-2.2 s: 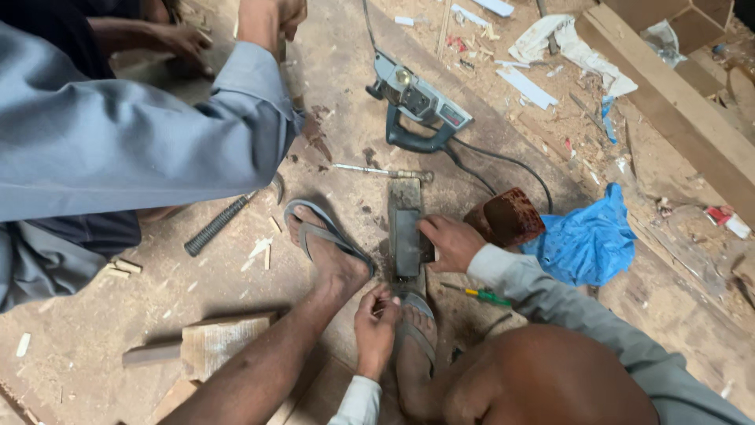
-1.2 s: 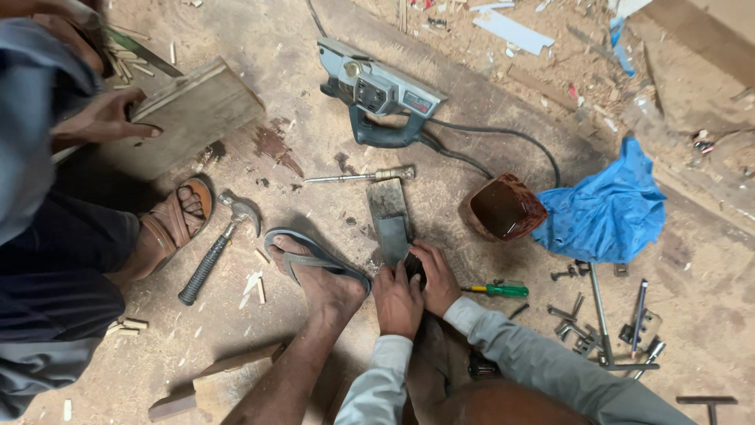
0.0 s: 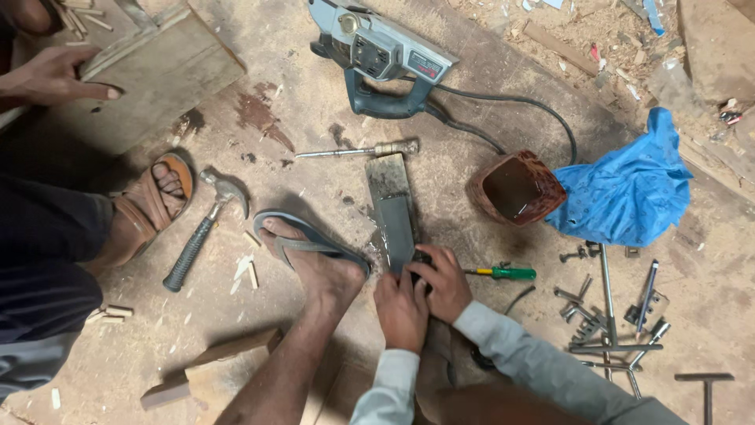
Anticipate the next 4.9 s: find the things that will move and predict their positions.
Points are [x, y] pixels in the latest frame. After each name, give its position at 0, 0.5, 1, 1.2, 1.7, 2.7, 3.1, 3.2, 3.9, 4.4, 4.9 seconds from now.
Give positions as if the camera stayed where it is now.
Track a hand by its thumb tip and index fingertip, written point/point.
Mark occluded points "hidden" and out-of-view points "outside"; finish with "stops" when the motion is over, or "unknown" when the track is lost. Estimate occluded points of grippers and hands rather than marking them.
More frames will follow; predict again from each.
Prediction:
black and silver planer blade holder: [418, 268] [411, 263] [407, 259] [401, 230] [399, 244] [403, 264] [400, 263] [406, 270] [395, 202] [397, 215] [399, 220]
left hand: [419, 269]/[406, 255] [415, 264]/[399, 250] [415, 272]/[401, 257] [408, 242]/[396, 231] [406, 252]/[393, 239] [409, 269]/[397, 256] [408, 269]/[395, 257] [413, 276]/[399, 262] [401, 217]/[390, 206] [403, 225]/[392, 213] [406, 230]/[395, 221]
right hand: [419, 269]/[410, 257] [413, 263]/[402, 251] [416, 267]/[403, 256] [410, 239]/[398, 228] [408, 250]/[397, 238] [410, 265]/[399, 254] [409, 266]/[398, 255] [412, 271]/[401, 260] [409, 217]/[396, 205] [407, 225]/[395, 214] [409, 227]/[399, 217]

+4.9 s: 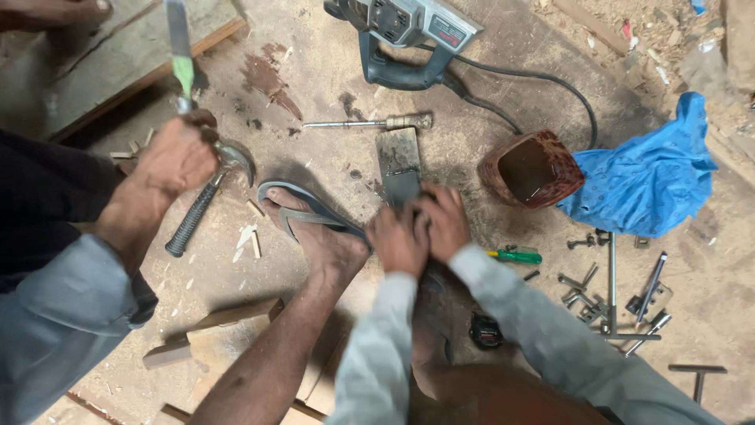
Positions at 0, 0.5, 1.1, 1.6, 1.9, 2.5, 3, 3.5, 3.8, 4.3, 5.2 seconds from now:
black and silver planer blade holder: [416, 209] [436, 237] [452, 221] [456, 232] [431, 240] [416, 206] [421, 237] [422, 243] [418, 205] [418, 181] [429, 212]
left hand: [423, 219]/[413, 209] [442, 244]/[428, 231] [424, 263]/[409, 234] [409, 257]/[407, 231] [408, 251]/[398, 227] [422, 216]/[408, 200] [426, 243]/[414, 229] [430, 247]/[417, 232] [424, 217]/[412, 203] [421, 196]/[412, 184] [436, 222]/[422, 208]
right hand: [426, 217]/[416, 205] [439, 241]/[431, 229] [437, 241]/[451, 215] [442, 250]/[457, 224] [426, 255]/[437, 219] [424, 217]/[414, 197] [428, 241]/[416, 225] [429, 245]/[419, 229] [427, 215]/[414, 201] [428, 198]/[415, 181] [438, 221]/[425, 205]

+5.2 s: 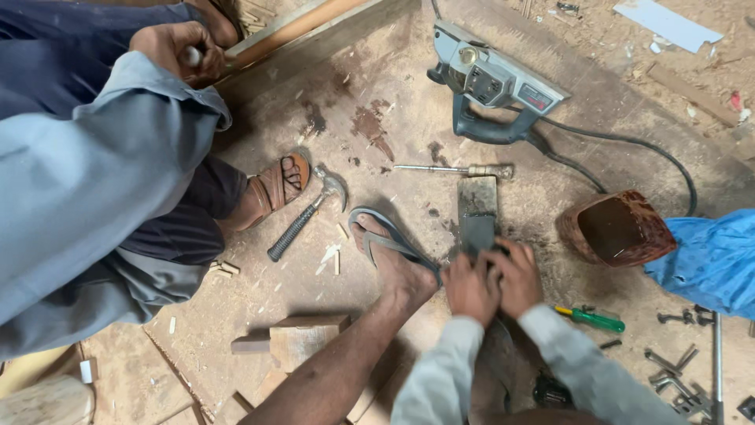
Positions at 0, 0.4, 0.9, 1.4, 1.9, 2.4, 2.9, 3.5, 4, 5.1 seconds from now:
black and silver planer blade holder: [490, 260] [494, 285] [495, 298] [492, 299] [497, 279] [500, 256] [494, 237] [501, 259] [493, 243] [488, 234]
left hand: [495, 271]/[482, 255] [500, 295]/[487, 276] [497, 298]/[488, 281] [496, 303]/[485, 286] [503, 295]/[493, 279] [502, 269]/[492, 256] [498, 251]/[490, 238] [503, 272]/[495, 258] [496, 257]/[488, 245] [491, 250]/[481, 236]
right hand: [498, 270]/[486, 252] [498, 291]/[488, 274] [501, 296]/[490, 280] [501, 306]/[491, 289] [508, 292]/[498, 275] [509, 270]/[498, 254] [506, 251]/[495, 233] [512, 271]/[501, 253] [503, 258]/[491, 242] [495, 248]/[485, 233]

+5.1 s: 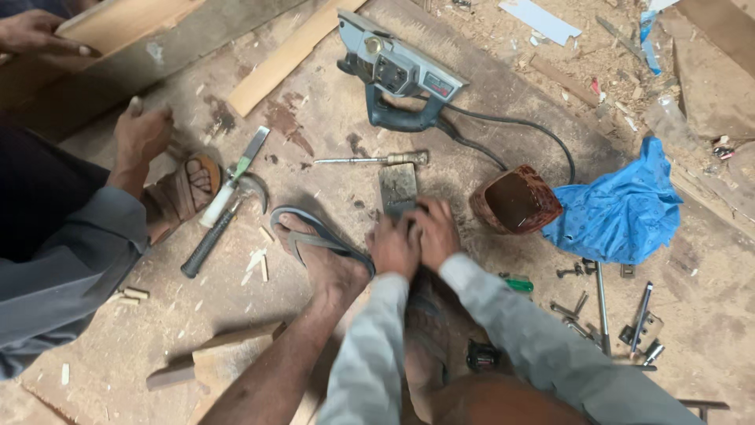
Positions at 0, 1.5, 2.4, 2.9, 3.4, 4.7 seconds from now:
black and silver planer blade holder: [412, 218] [400, 200] [412, 264] [417, 278] [423, 279] [407, 205]
left hand: [417, 233]/[407, 221] [408, 222]/[399, 211] [419, 272]/[407, 259] [425, 284]/[411, 268] [428, 287]/[415, 270] [412, 225]/[403, 213]
right hand: [420, 230]/[409, 218] [412, 219]/[399, 204] [417, 268]/[407, 256] [423, 280]/[411, 267] [427, 279]/[415, 265] [416, 224]/[405, 209]

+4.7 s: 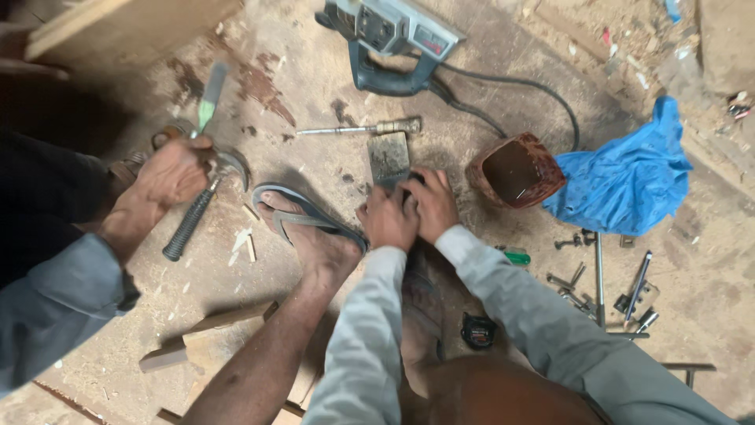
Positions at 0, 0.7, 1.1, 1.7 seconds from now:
black and silver planer blade holder: [407, 188] [407, 226] [402, 204] [406, 202]
left hand: [412, 208]/[402, 196] [414, 237]/[404, 225] [406, 223]/[397, 215] [410, 217]/[402, 206]
right hand: [416, 208]/[405, 192] [417, 234]/[405, 222] [411, 222]/[401, 209] [414, 216]/[404, 202]

